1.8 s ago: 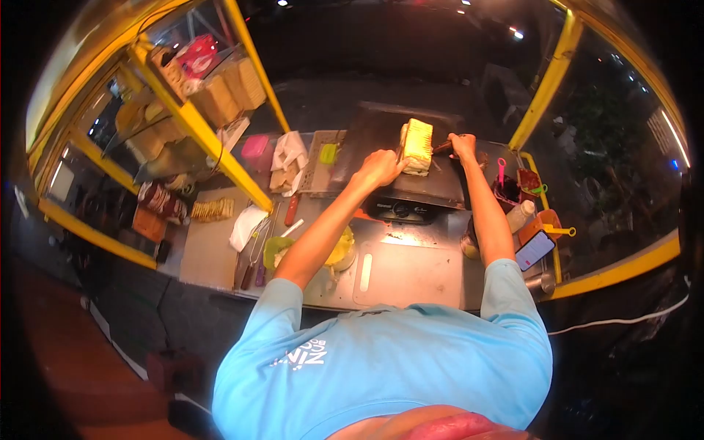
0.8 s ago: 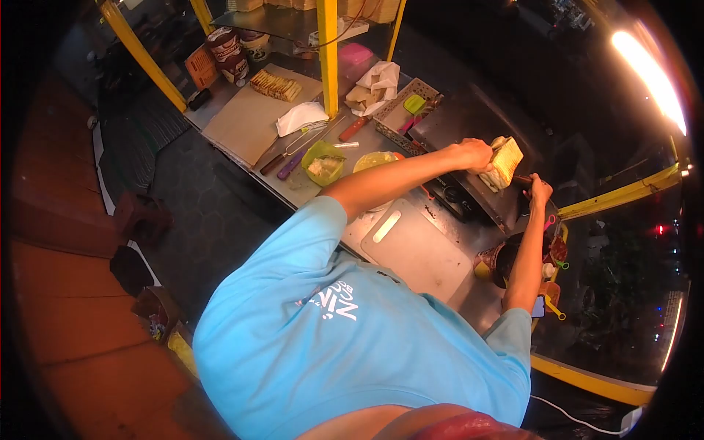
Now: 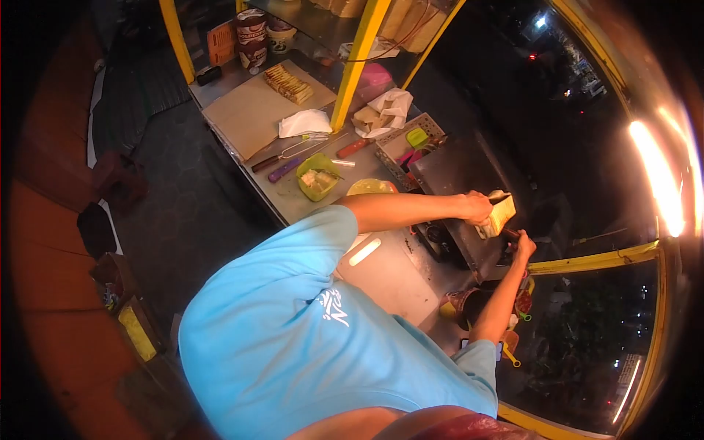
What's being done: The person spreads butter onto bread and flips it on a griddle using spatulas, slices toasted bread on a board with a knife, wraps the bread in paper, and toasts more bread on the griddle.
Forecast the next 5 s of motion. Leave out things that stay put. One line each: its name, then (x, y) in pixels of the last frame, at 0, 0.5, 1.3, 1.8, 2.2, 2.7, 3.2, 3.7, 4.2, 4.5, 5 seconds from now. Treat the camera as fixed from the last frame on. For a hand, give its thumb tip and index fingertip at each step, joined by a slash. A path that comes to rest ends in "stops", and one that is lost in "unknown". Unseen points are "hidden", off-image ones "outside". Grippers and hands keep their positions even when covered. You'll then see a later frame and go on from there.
stacked buttered bread: (496, 213) (490, 206) (491, 216) (494, 219) (497, 202) (483, 209) (503, 202) (501, 210) (488, 212) (494, 190) (485, 205)
metal spatula with red-brown handle: hidden hidden (479, 190) (479, 188) (480, 177) (472, 179) (492, 173) (474, 181) (479, 188) (480, 161) (459, 194)
metal spatula with dark handle: (512, 233) (495, 219) (492, 230) (484, 254) (492, 216) (479, 233) (499, 214) (501, 230) (487, 232) (522, 208) (487, 246)
left hand: (484, 225)/(477, 214) (475, 213)/(461, 201) (478, 199)/(466, 196) (477, 189)/(460, 190) (483, 187)/(469, 178) (472, 179)/(457, 179) (486, 181)/(473, 182) (469, 186)/(454, 187) (480, 191)/(464, 195) (472, 169)/(459, 178) (456, 206)/(446, 211)
right hand: (519, 228)/(517, 234) (510, 218)/(505, 225) (511, 236)/(507, 238) (513, 271)/(507, 270) (516, 225)/(511, 227) (510, 246)/(503, 246) (515, 220)/(512, 217) (510, 251)/(514, 248) (511, 240)/(505, 239) (524, 241)/(530, 234) (494, 267)/(494, 266)

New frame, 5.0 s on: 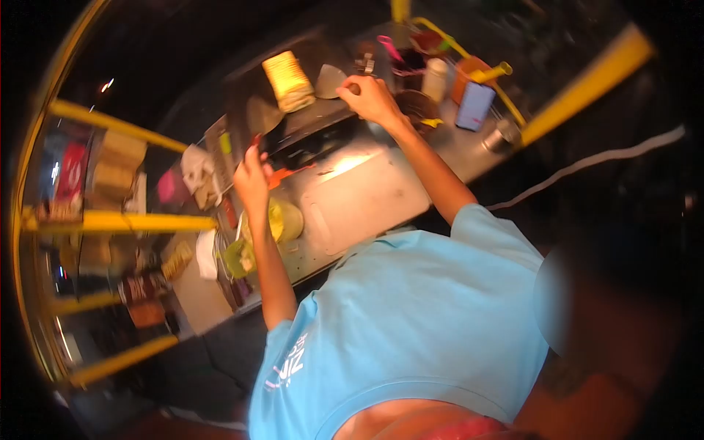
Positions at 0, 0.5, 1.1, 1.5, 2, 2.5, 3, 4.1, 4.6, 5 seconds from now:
metal spatula with red-brown handle: (261, 124) (289, 140) (289, 148) stops
metal spatula with dark handle: (336, 84) (348, 96) stops
brown wrapping paper sheet: (198, 288) (198, 288) (198, 288) (198, 288) (198, 288) (198, 288) (198, 288) (197, 283) (195, 278) (186, 273)
crumpled white cloth: (207, 253) (207, 253) (207, 253) (207, 253) (207, 253) (207, 253) (207, 253) (196, 259) (196, 261) (196, 268)
left hand: (252, 149)/(265, 153) (295, 172)/(310, 161) (325, 215)/(335, 212) (324, 243)/(333, 246) (351, 284)/(355, 290) (384, 331)/(389, 331) (262, 323)/(264, 319) (189, 325)/(193, 327) (169, 314)/(173, 310) (187, 313)/(188, 311)
right hand: (341, 93)/(346, 89) (464, 140)/(476, 129) (457, 138)/(476, 123) (458, 138)/(470, 120) (451, 150)/(457, 139) (369, 263)/(370, 264) (315, 310)/(307, 309) (204, 276)/(203, 269) (210, 275)/(206, 263) (194, 308)/(197, 306)

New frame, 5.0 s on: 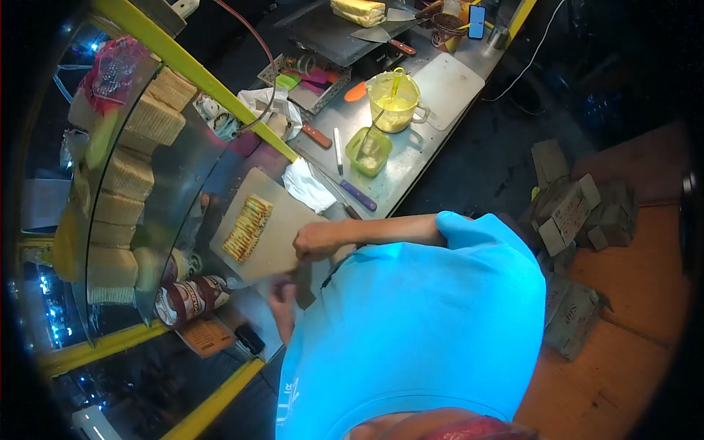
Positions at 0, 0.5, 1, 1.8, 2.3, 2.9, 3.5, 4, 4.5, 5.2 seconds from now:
brown wrapping paper sheet: (267, 233) (256, 278) (269, 250) (286, 252) (278, 244) (285, 244) stops
crumpled white cloth: (307, 185) (307, 185) (307, 185) (307, 185) (307, 185) (307, 185) (307, 185) (307, 185) (299, 187) (288, 187)
left hand: (288, 285)/(289, 282) (266, 305)/(263, 300) (262, 259)/(228, 245) (288, 283)/(261, 258) (257, 270)/(249, 265) (289, 207)/(287, 203) (291, 210)/(291, 210) stops
right hand: (306, 259)/(309, 255) (257, 256)/(246, 251) (303, 240)/(259, 228) (315, 243)/(276, 232) (278, 202)/(278, 193) (296, 236)/(288, 213) (310, 218)/(297, 204) (339, 183)/(331, 176) (312, 182)/(306, 179) (312, 186)/(308, 184)

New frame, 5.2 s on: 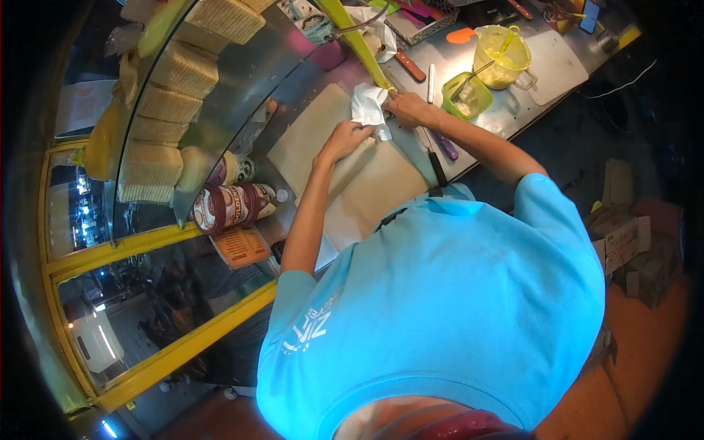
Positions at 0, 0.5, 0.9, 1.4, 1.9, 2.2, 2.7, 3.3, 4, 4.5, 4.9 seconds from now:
brown wrapping paper sheet: (350, 165) (351, 165) (352, 164) (353, 165) (326, 177) (327, 175) (345, 185) (350, 188) (352, 190) (350, 191) (345, 194)
small green stapler: (392, 95) (395, 108) (385, 136) (383, 135) (391, 137) (402, 120) (402, 120) (402, 120) (405, 111) (372, 148) (395, 138)
left hand: (371, 131)/(369, 131) (370, 130)/(367, 131) (371, 129)/(370, 130) (371, 130)/(366, 132) (350, 140)/(346, 137) (340, 206)/(345, 205) (326, 144)/(331, 139) (354, 143)/(350, 143) (359, 141)/(358, 150) (357, 143)/(353, 143) (348, 190)/(322, 171)
right hand: (396, 113)/(392, 110) (394, 106)/(389, 99) (382, 148)/(378, 132) (376, 143)/(375, 131) (391, 146)/(389, 133) (349, 129)/(346, 126) (362, 191)/(355, 161) (359, 151)/(360, 144) (397, 109)/(391, 98) (371, 160)/(370, 151) (397, 146)/(390, 130)

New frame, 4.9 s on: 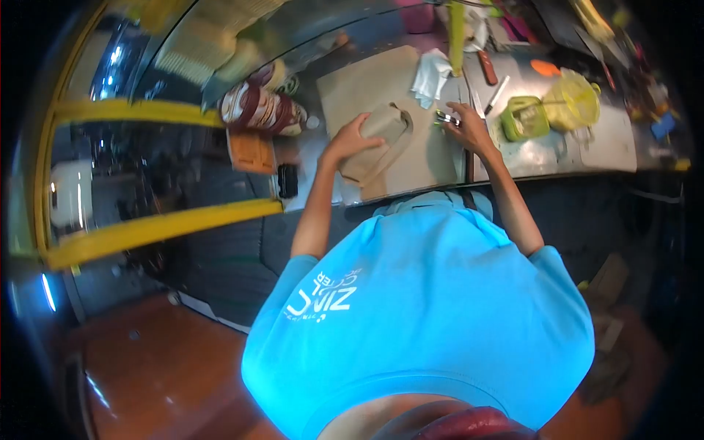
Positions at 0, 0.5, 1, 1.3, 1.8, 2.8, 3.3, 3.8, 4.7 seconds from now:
stacked buttered bread: (592, 20) (592, 20) (592, 20) (592, 20) (588, 6) (587, 20) (581, 15) (597, 20) (575, 3)
metal spatula with red-brown handle: (602, 61) (602, 61) (602, 61) (603, 56) (585, 1) (571, 10) hidden (601, 18) (591, 76)
metal spatula with dark handle: (633, 61) (633, 61) (635, 66) (630, 63) (599, 14) hidden (600, 25) (605, 23) (595, 11)
brown wrapping paper sheet: (377, 145) (313, 162) (333, 155) stops
small green stapler: (447, 119) (459, 101) stops
left hand: (382, 142)/(365, 114) (308, 148)/(294, 138) (639, 134)/(637, 139) (609, 74)/(612, 83) (593, 14)/(593, 23) (572, 9)/(573, 21) unknown
right hand: (445, 126)/(445, 110) (496, 147)/(490, 135) unknown

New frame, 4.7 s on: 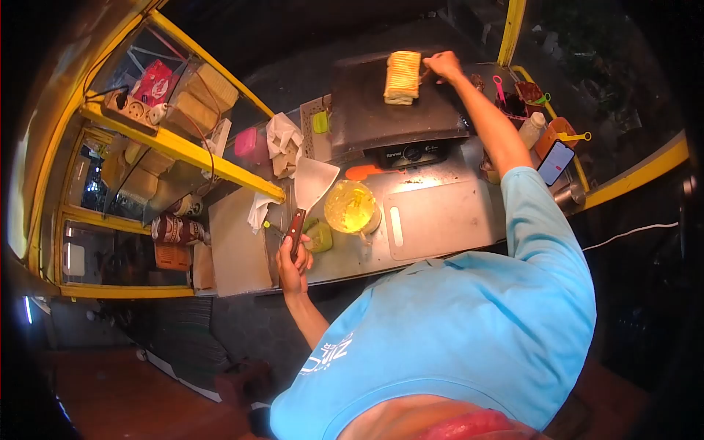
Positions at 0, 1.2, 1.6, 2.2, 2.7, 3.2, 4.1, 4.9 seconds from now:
stacked buttered bread: (403, 77) (397, 73) (420, 93) (373, 77) (425, 73) (388, 91) (408, 78) (401, 77)
metal spatula with red-brown handle: (306, 198) (333, 228) (365, 183) (380, 184) (383, 180) (389, 170) (389, 183) (394, 139)
metal spatula with dark handle: (425, 73) (421, 68) (445, 86) (395, 71) (451, 71) (412, 85) (432, 71) (426, 72)
left hand: (286, 237)/(305, 239) (326, 257)/(348, 252) (349, 230)/(372, 226) (369, 230)/(391, 226) (372, 223)/(395, 220) (374, 209)/(399, 209) (382, 220)/(406, 218) (404, 162)/(414, 162)
right hand: (425, 62)/(429, 66) (421, 58)/(426, 60) (445, 71)/(447, 77) (394, 60)/(398, 62) (452, 58)/(455, 62) (415, 69)/(414, 73) (432, 58)/(436, 62) (425, 59)/(430, 62)

